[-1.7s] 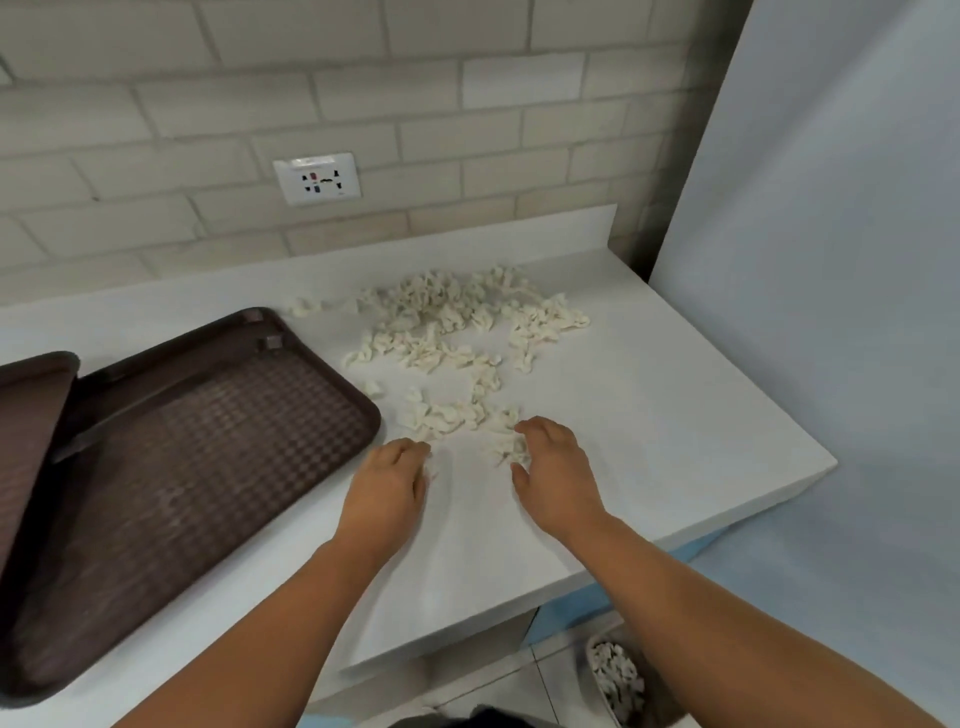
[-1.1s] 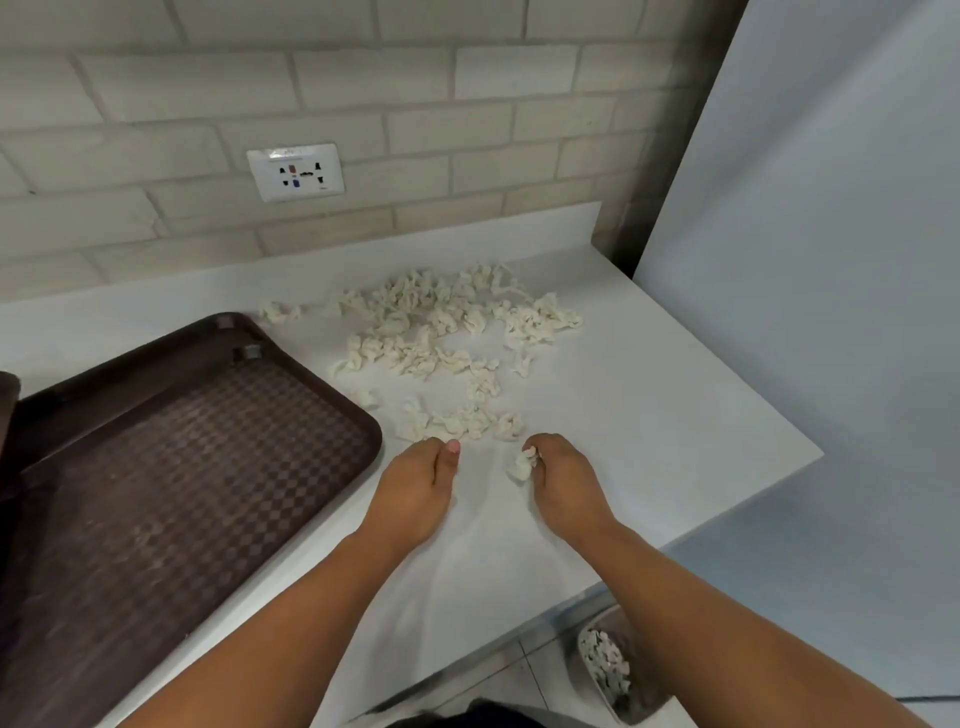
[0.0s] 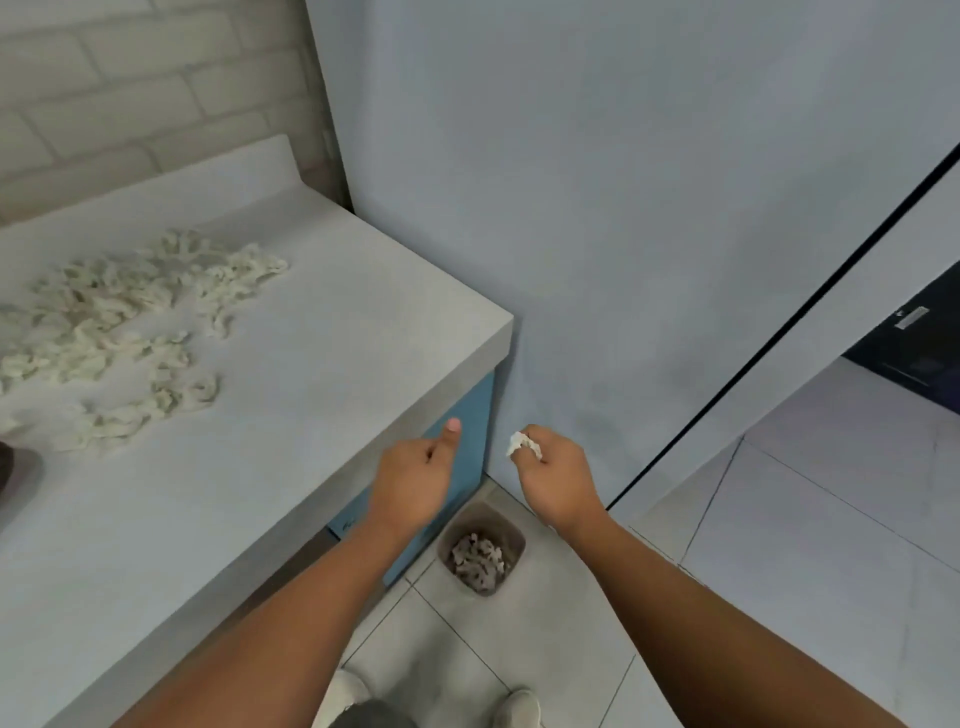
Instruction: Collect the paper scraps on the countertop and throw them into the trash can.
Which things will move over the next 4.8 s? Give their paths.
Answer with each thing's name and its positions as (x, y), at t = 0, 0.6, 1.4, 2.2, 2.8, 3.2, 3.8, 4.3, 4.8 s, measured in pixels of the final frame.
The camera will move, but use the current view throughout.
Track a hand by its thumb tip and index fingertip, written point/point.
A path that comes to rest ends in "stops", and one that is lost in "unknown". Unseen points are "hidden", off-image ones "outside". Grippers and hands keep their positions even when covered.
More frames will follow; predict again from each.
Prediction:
crumpled white paper scrap: (523, 444) (529, 514) hidden (494, 543) hidden hidden hidden hidden hidden
curled white paper scrap: (198, 392) (198, 392) (198, 392) (198, 392) (198, 392) (198, 392) (198, 392) (198, 392) (230, 382)
left hand: (456, 420)/(425, 474) (469, 489)/(454, 524) (462, 543)/(461, 533) (453, 545)/(454, 530) (481, 515)/(483, 495) (493, 483)/(499, 460) (319, 411)/(321, 382) (111, 419)/(113, 390) (125, 406)/(119, 388)
right hand: (518, 448)/(517, 464) (519, 509)/(516, 509) (514, 543)/(513, 569) (490, 552)/(502, 537) (516, 516)/(527, 487) (515, 487)/(515, 454) (366, 402)/(355, 371) (184, 408)/(192, 366) (221, 375)/(206, 378)

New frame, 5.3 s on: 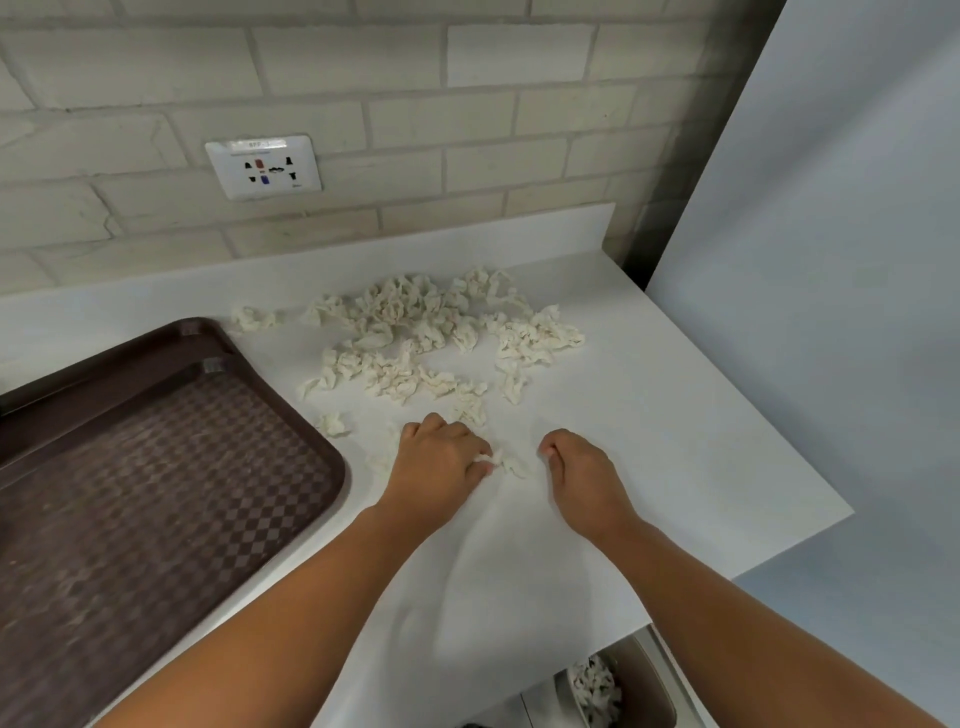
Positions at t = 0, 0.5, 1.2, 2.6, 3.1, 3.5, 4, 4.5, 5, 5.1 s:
curled white paper scrap: (565, 474) (605, 481) hidden hidden hidden outside (648, 713) hidden hidden hidden
twisted white paper scrap: (492, 461) (512, 451) (550, 519) hidden hidden hidden hidden hidden hidden hidden
left hand: (489, 460)/(485, 454) (497, 412)/(518, 411) (556, 510)/(546, 499) (702, 711)/outside (625, 713)/(629, 718) (635, 714)/(641, 680) (602, 691)/(611, 673) (662, 717)/(671, 695) (834, 709)/(843, 656) (848, 701)/(854, 639)
right hand: (555, 449)/(544, 456) (622, 479)/(604, 484) (704, 567)/(678, 561) outside outside outside (650, 720)/(656, 703) outside outside/(878, 682) (905, 718)/(899, 665)

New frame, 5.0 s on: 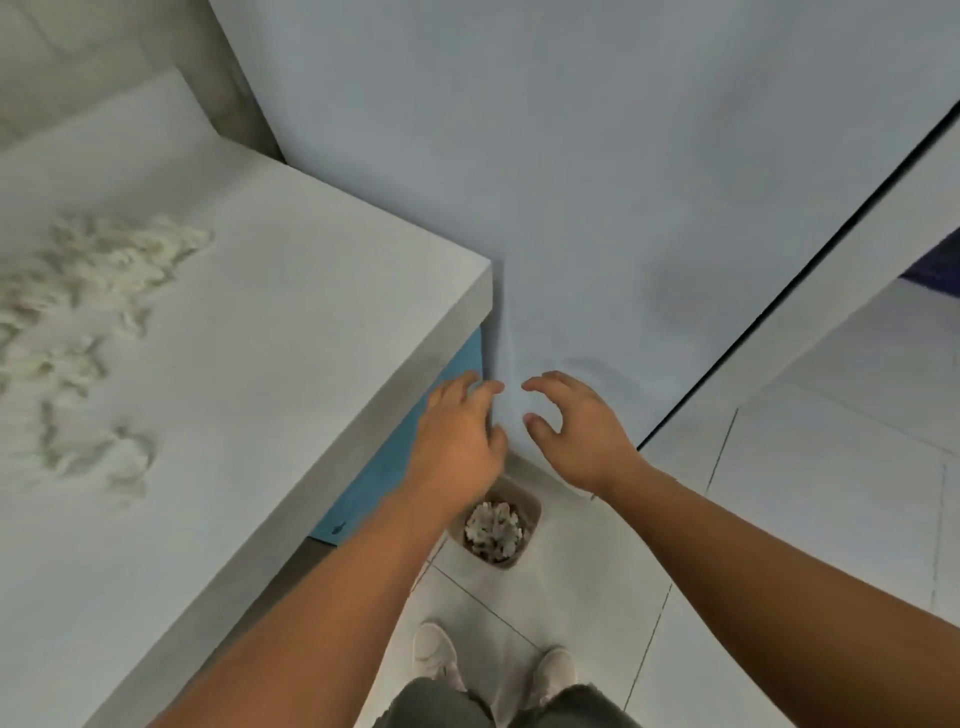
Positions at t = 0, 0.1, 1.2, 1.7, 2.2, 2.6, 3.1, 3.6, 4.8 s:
white paper strip: (67, 458) (67, 458) (67, 458) (29, 402) (50, 396) (107, 414) hidden hidden hidden
ragged white paper scrap: (127, 462) (127, 462) (127, 462) (127, 462) (127, 462) (120, 447) (110, 429) hidden (474, 484)
left hand: (497, 425)/(496, 382) (473, 412)/(469, 363) outside outside outside (15, 407)/(16, 395) outside/(2, 401) (88, 437)/(106, 439) (483, 490)/(498, 478)
right hand: (529, 417)/(526, 385) (508, 397)/(505, 361) (82, 486)/(42, 437) outside outside/(5, 392) (7, 358)/outside (117, 342)/(123, 382) (209, 345)/(206, 379) (570, 457)/(570, 488)

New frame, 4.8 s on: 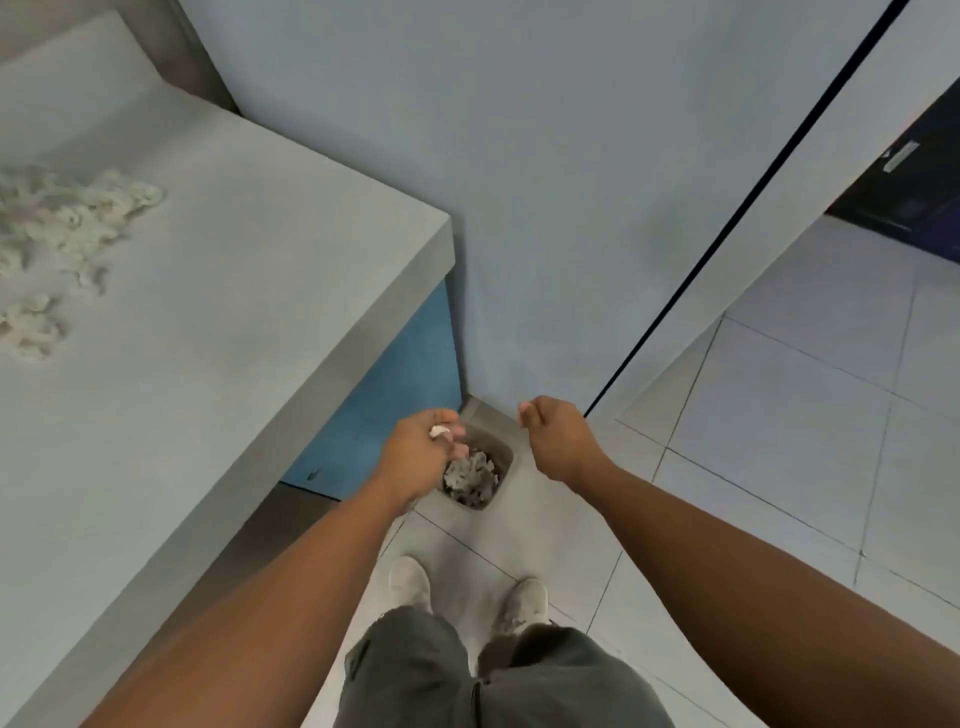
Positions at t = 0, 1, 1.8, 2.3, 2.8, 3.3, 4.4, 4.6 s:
left hand: (444, 435)/(458, 424) (457, 460)/(458, 478) (455, 458)/(461, 457) (442, 464)/(447, 463) (465, 411)/(462, 387) (327, 348)/(319, 307) outside outside
right hand: (524, 402)/(525, 431) (511, 486)/(507, 492) (484, 475)/(483, 472) (486, 476)/(482, 460) (491, 430)/(492, 399) (375, 348)/(366, 302) outside outside

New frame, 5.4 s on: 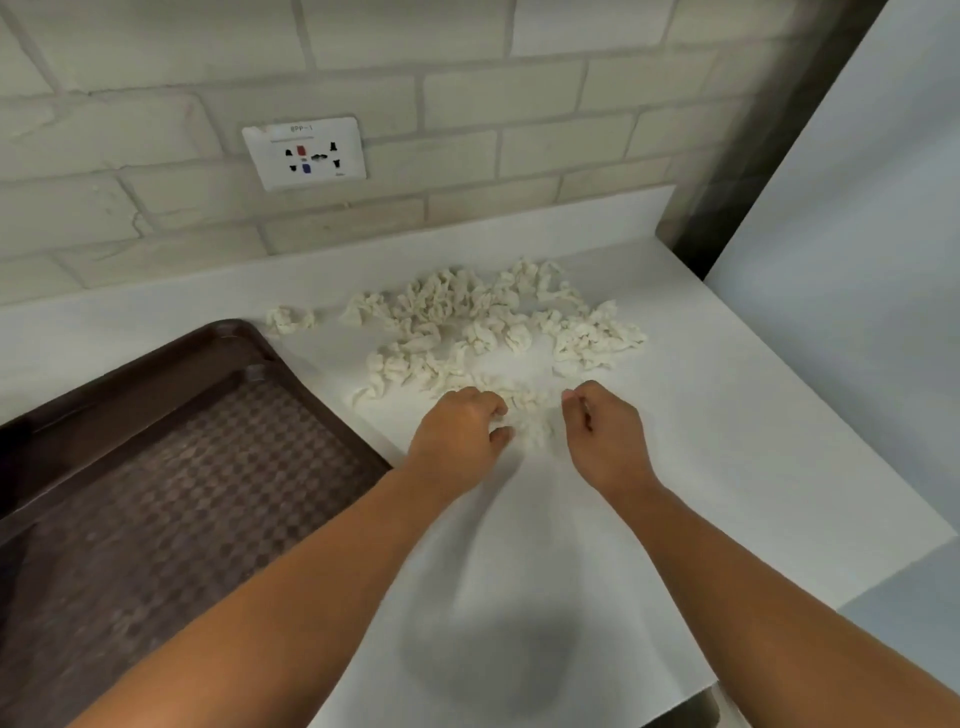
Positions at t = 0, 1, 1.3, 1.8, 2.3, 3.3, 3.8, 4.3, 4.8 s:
small white paper wad: (585, 411) (750, 530) hidden hidden hidden outside (689, 701) hidden hidden
left hand: (510, 424)/(501, 406) (550, 431)/(563, 442) (677, 463)/(671, 509) outside outside (683, 691)/(681, 691) (676, 689)/(672, 692) outside/(796, 711) outside
right hand: (573, 394)/(577, 421) (725, 505)/(745, 550) (843, 560)/(883, 627) outside outside outside outside/(714, 716) outside outside

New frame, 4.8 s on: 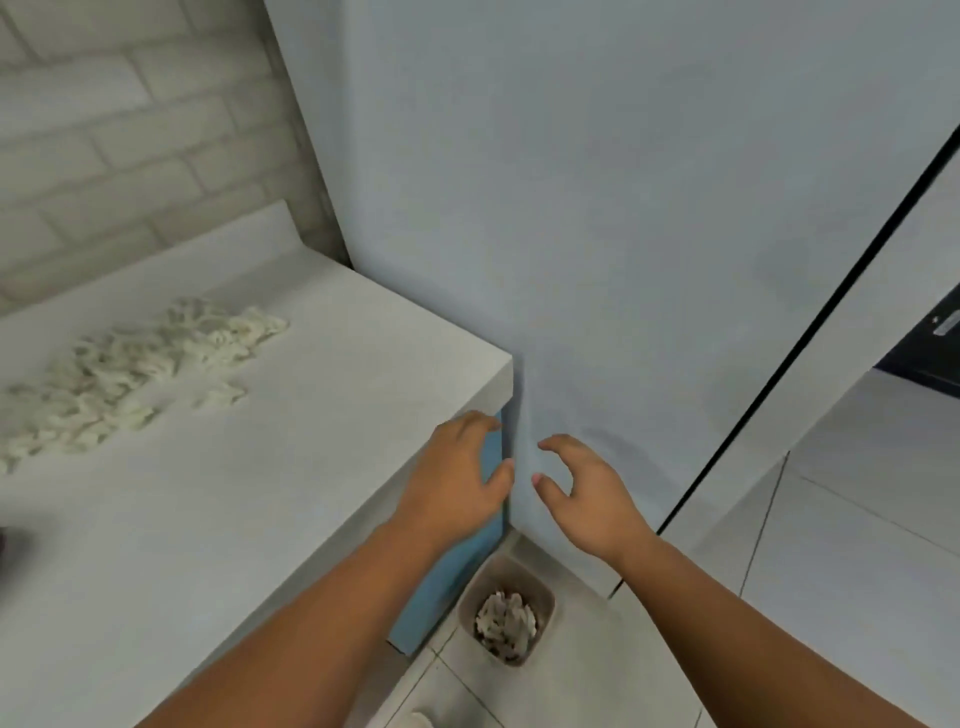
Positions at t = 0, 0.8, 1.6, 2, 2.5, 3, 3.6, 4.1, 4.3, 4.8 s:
twisted white paper piece: (221, 395) (221, 395) (221, 395) (160, 414) (207, 400) hidden hidden hidden hidden hidden
tiny white paper scrap: hidden hidden (169, 402) (216, 391) (278, 377) hidden hidden hidden hidden (556, 653)
left hand: (508, 459)/(496, 421) (212, 429)/(203, 406) (87, 437)/(83, 420) (138, 412)/(141, 396) (175, 386)/(201, 386) (332, 372)/(294, 428) (482, 508)/(457, 560) (497, 580)/(480, 618) (496, 590)/(486, 623) (500, 616)/(503, 615)
right hand: (536, 475)/(539, 443) (288, 420)/(285, 396) (171, 402)/(184, 399) (180, 382)/(199, 395) (291, 372)/(279, 379) (381, 370)/(405, 412) (533, 498)/(548, 539) (553, 597)/(564, 632) (547, 615)/(558, 647) (559, 661)/(550, 656)

